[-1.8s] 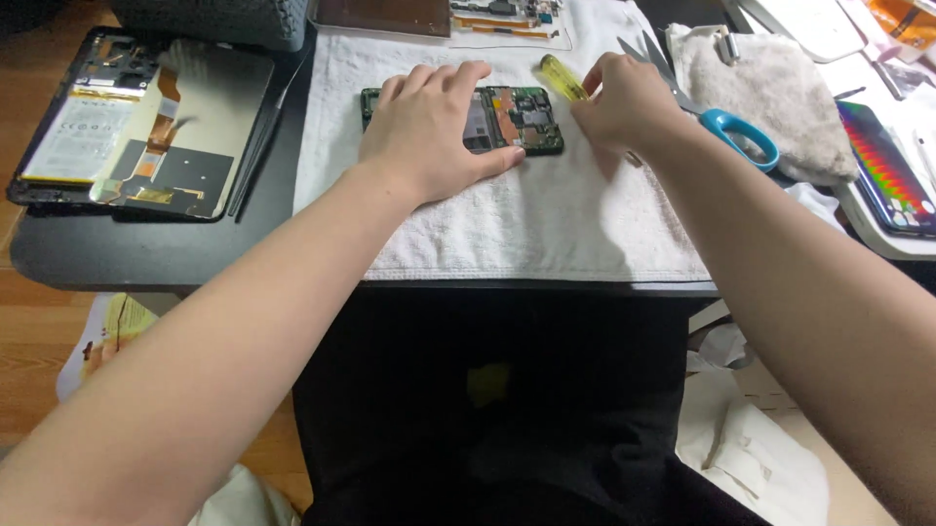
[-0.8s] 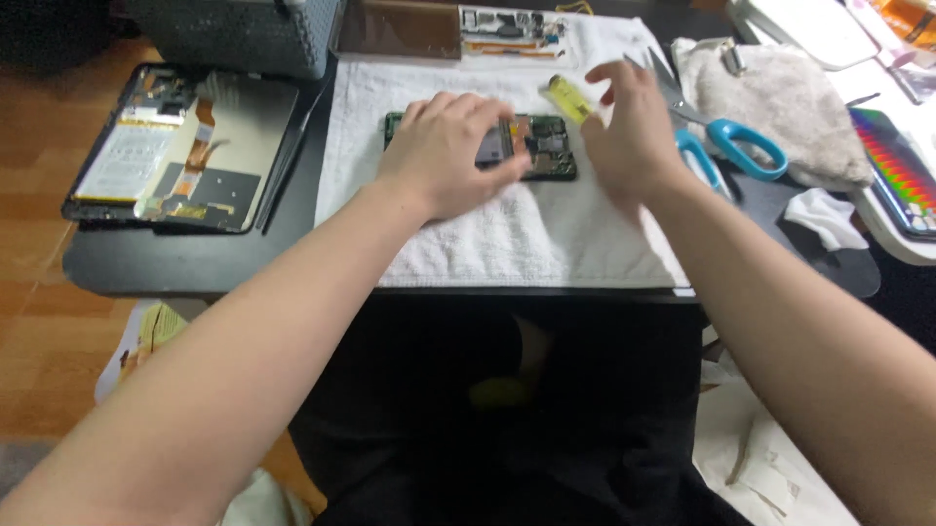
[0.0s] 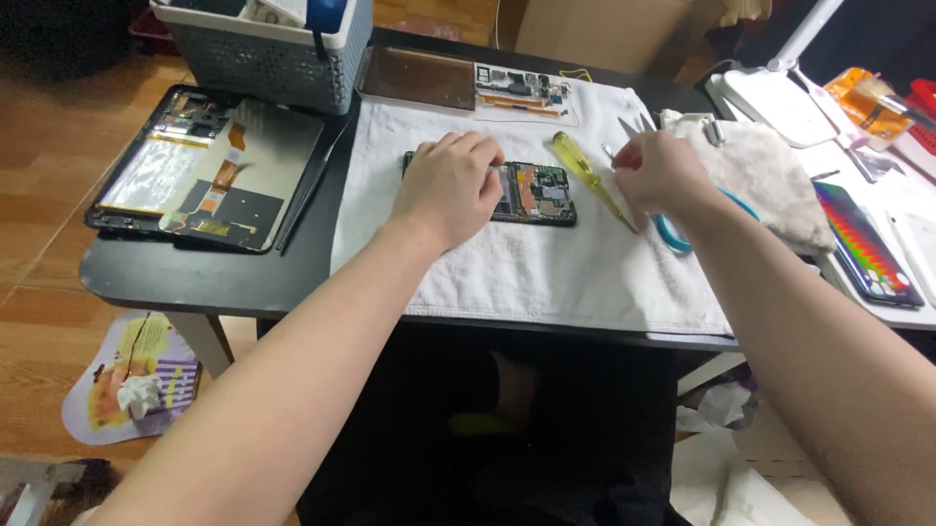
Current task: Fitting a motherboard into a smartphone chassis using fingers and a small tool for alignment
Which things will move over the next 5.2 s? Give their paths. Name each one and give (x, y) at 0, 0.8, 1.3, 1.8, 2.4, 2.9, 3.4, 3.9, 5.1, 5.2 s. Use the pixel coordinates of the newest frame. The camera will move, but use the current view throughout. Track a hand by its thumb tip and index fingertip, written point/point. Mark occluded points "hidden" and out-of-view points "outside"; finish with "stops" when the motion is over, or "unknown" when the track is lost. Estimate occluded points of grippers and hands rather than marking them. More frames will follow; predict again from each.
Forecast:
thin metal precision screwdriver: (610, 153) (577, 159) (551, 163) (547, 170) (548, 165) (552, 157) (545, 164) (535, 182) (538, 175) (540, 175)
left hand: (494, 172)/(497, 166) (529, 173)/(504, 167) (514, 173)/(514, 159) (530, 175)/(518, 168) (523, 179)/(515, 173) (523, 182)/(523, 191) (524, 188)/(527, 199) (526, 186)/(537, 187) (525, 189)/(530, 196) (524, 187)/(531, 199)
right hand: (614, 175)/(616, 163) (542, 158)/(541, 158) (554, 138)/(552, 153) (550, 146)/(549, 166) (549, 144)/(549, 166) (549, 144)/(575, 167) (544, 147)/(566, 169) (552, 163)/(547, 169) (542, 141)/(533, 135) (546, 150)/(534, 133)

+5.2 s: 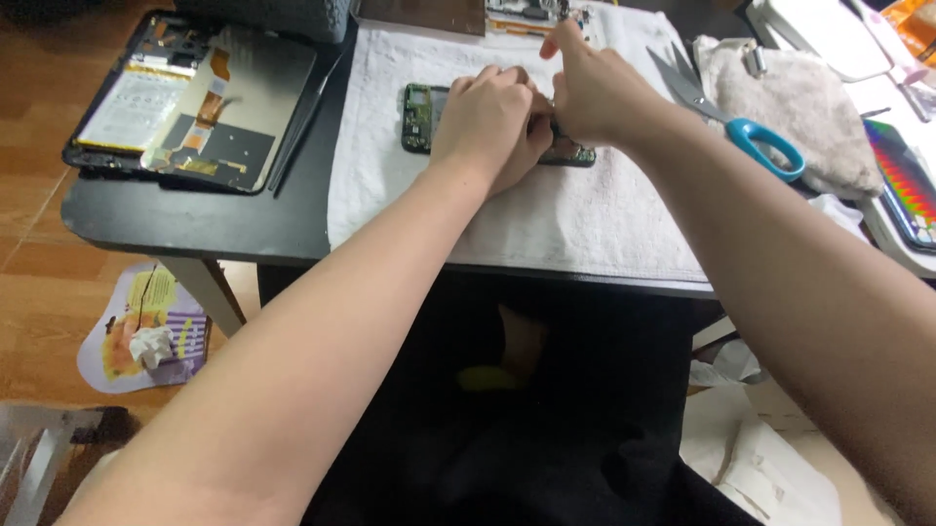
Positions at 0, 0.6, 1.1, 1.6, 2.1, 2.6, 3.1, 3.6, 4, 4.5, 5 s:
left hand: (537, 124)/(544, 138) (539, 123)/(551, 123) (541, 124)/(552, 129) (540, 123)/(553, 127) (539, 122)/(550, 118) (538, 123)/(549, 118) (536, 122)/(542, 125) (529, 121)/(545, 123) stops
right hand: (562, 81)/(549, 62) (560, 75)/(548, 72) (559, 76)/(581, 106) (568, 81)/(549, 71) (560, 88)/(547, 81) (555, 73)/(555, 98) (560, 95)/(550, 83) (565, 86)/(548, 79) (557, 80)/(554, 90) (560, 87)/(549, 83) (569, 86)/(549, 78)

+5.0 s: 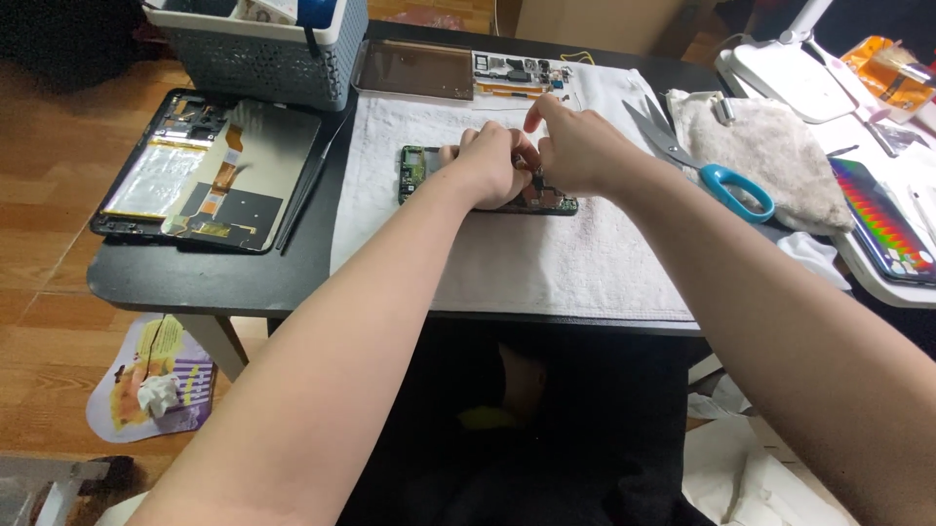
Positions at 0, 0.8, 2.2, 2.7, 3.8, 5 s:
thin metal precision screwdriver: (538, 169) (567, 147) (582, 147) (580, 147) (580, 149) (539, 134)
left hand: (524, 172)/(535, 170) (527, 164)/(540, 171) (535, 182)/(531, 151) (504, 130)/(498, 121) (413, 71)/(414, 70) (387, 100)/(420, 101)
right hand: (550, 140)/(532, 132) (580, 160)/(562, 137) (577, 158)/(570, 143) (572, 154)/(570, 141) (567, 152)/(556, 154) (522, 131)/(525, 153)

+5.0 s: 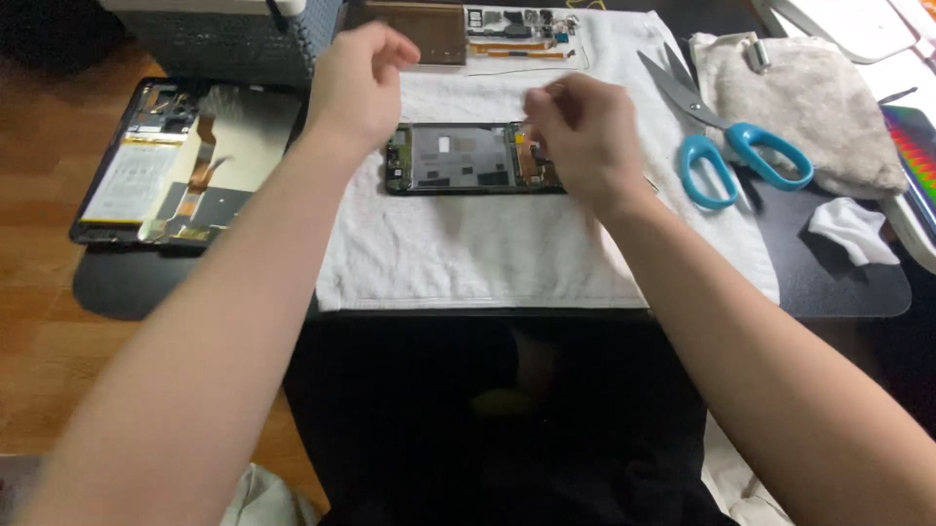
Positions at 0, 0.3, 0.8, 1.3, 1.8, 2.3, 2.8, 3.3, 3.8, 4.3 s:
thin metal precision screwdriver: (547, 99) (429, 110) (424, 119) (426, 124) (436, 130) (438, 129) (437, 120) (435, 120) stops
left hand: (379, 67)/(415, 66) (369, 131)/(406, 118) (372, 137)/(402, 116) (358, 142)/(401, 124) (358, 146)/(406, 125) (375, 151)/(411, 132) (384, 153)/(408, 127) (417, 158)/(411, 127) (398, 144)/(406, 112) (381, 130)/(380, 99)
right hand: (528, 97)/(532, 122) (415, 110)/(433, 135) (406, 114)/(426, 139) (400, 113)/(432, 137) (424, 102)/(432, 136) (430, 97)/(435, 130) (430, 104)/(435, 134) (435, 96)/(442, 129) (435, 86)/(438, 122) (435, 88)/(429, 126)

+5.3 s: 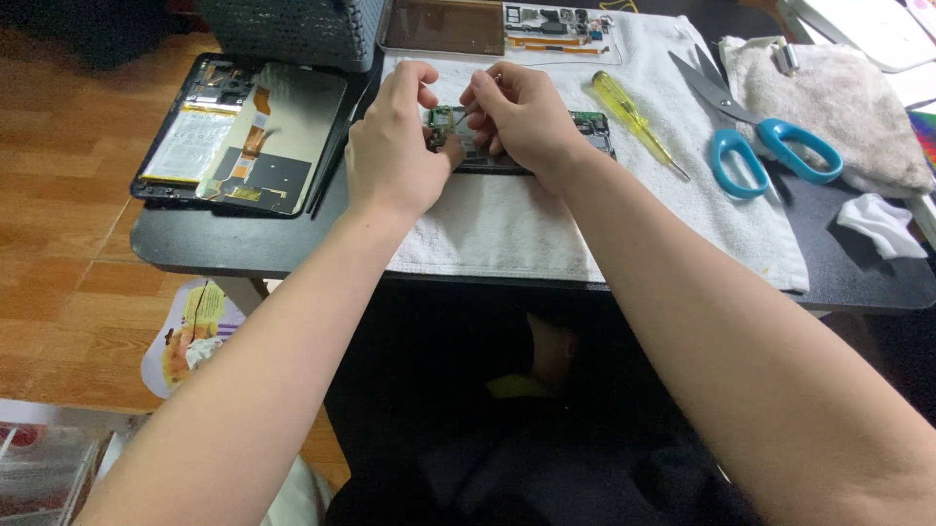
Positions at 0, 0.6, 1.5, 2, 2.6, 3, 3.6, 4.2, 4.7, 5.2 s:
small green charging sub-board: (442, 129) (443, 124) (396, 79) (399, 51) (404, 72) (402, 66) (409, 69) (405, 75) stops
thin metal precision screwdriver: (469, 113) (471, 113) (466, 112) (472, 113) (478, 110) (474, 115) (474, 115) (486, 102) (669, 86) (663, 102)
left hand: (453, 140)/(434, 89) (446, 129)/(440, 88) (377, 107)/(374, 81) (383, 65)/(395, 45) (402, 77)/(401, 35) (395, 84)/(398, 36) (402, 102)/(397, 109) (454, 57)/(457, 35) (559, 129)/(562, 104) (588, 168)/(581, 146)
right hand: (477, 73)/(467, 106) (477, 76)/(468, 107) (476, 77)/(467, 109) (478, 83)/(470, 116) (481, 78)/(471, 110) (478, 82)/(468, 115) (477, 83)/(469, 113) (483, 69)/(471, 94) (698, 62)/(666, 87) (662, 97)/(642, 106)

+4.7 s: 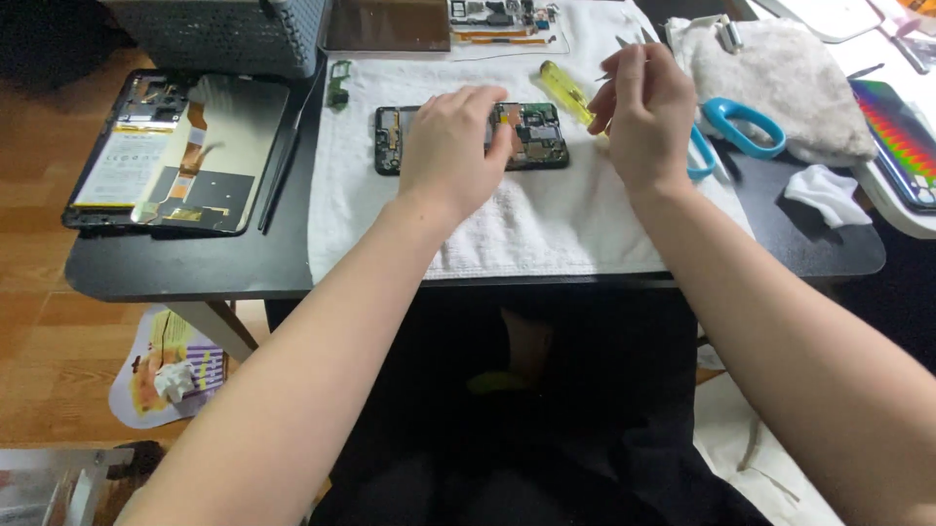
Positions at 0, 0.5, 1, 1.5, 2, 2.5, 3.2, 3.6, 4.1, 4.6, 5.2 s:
green phone motherboard with copper shield: (532, 134) (537, 136) (538, 137) (529, 120) (494, 110) (396, 59) (410, 79) (402, 78) stops
thin metal precision screwdriver: (610, 75) (606, 91) (602, 91) (605, 91) (608, 89) (607, 87) (610, 90) (606, 91) (609, 90) (637, 88) hidden
left hand: (508, 125)/(510, 98) (540, 161)/(531, 140) (539, 155)/(526, 142) (535, 166)/(515, 139) (481, 91)/(474, 53) (354, 80)/(354, 28) (372, 67)/(369, 39) (454, 105)/(437, 94) (468, 103)/(440, 91) (521, 147)/(493, 106) (530, 171)/(494, 109)
right hand: (635, 49)/(607, 75) (604, 86)/(586, 96) (601, 91)/(583, 97) (602, 90)/(583, 99) (602, 92)/(582, 99) (599, 92)/(581, 99) (601, 84)/(583, 97) (599, 88)/(580, 100) (598, 87)/(579, 98) (630, 87)/(619, 84) (583, 104)/(582, 102)

